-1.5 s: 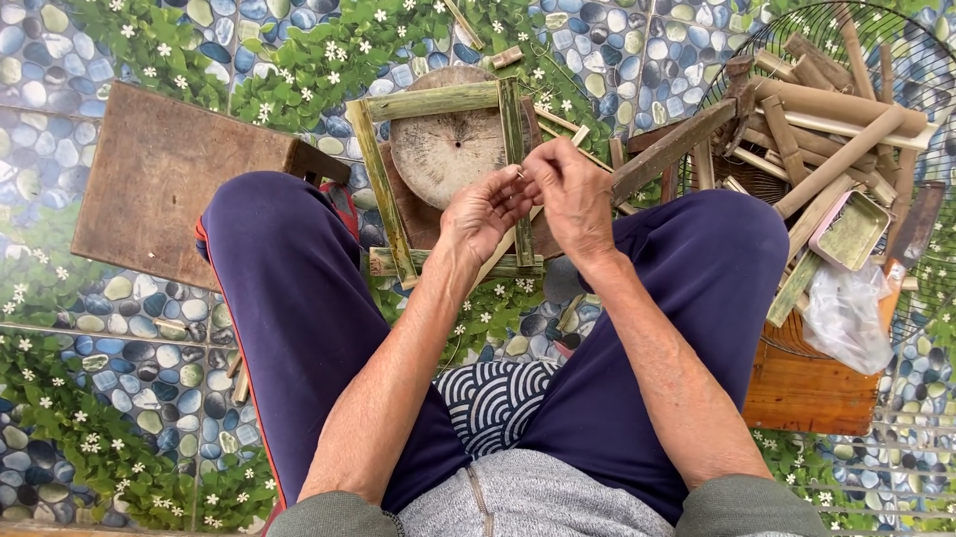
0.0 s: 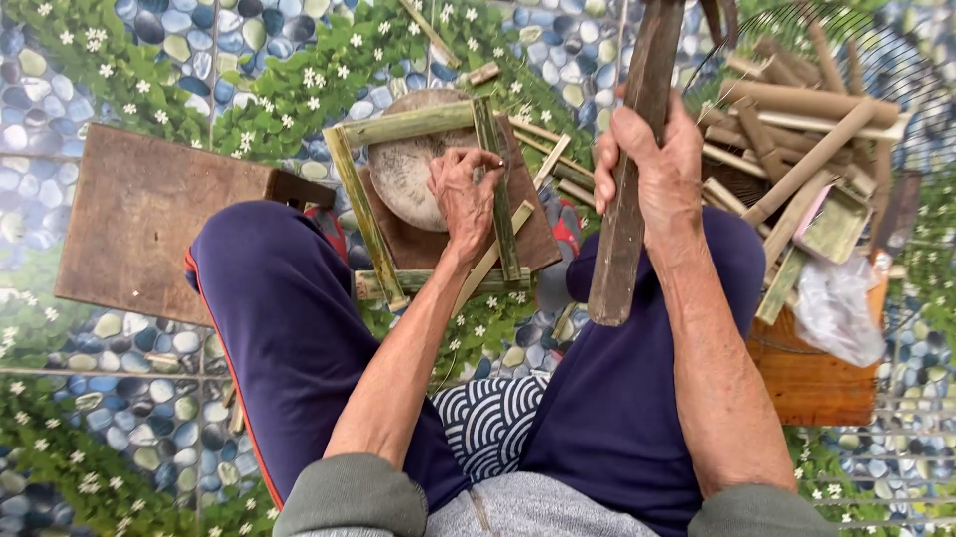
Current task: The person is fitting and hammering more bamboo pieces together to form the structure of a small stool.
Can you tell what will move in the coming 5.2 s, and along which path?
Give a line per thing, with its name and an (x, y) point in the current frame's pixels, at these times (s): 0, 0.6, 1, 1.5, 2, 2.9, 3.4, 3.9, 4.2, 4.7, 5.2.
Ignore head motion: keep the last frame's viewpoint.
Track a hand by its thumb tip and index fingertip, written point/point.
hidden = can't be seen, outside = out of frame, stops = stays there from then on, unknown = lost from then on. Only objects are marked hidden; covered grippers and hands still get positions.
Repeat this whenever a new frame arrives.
claw hammer with wooden handle: (638, 134) (631, 108) (612, 99) (601, 106) (598, 110) (593, 129) (591, 156) (541, 222) stops
right hand: (616, 117)/(619, 98) (600, 88)/(611, 73) (581, 85)/(593, 73) (568, 89)/(580, 80) (561, 91)/(580, 86) (563, 110)/(577, 112) (556, 161)/(573, 143) (523, 216)/(538, 195) (517, 227)/(534, 202) (528, 223)/(544, 197) (530, 228)/(548, 200)

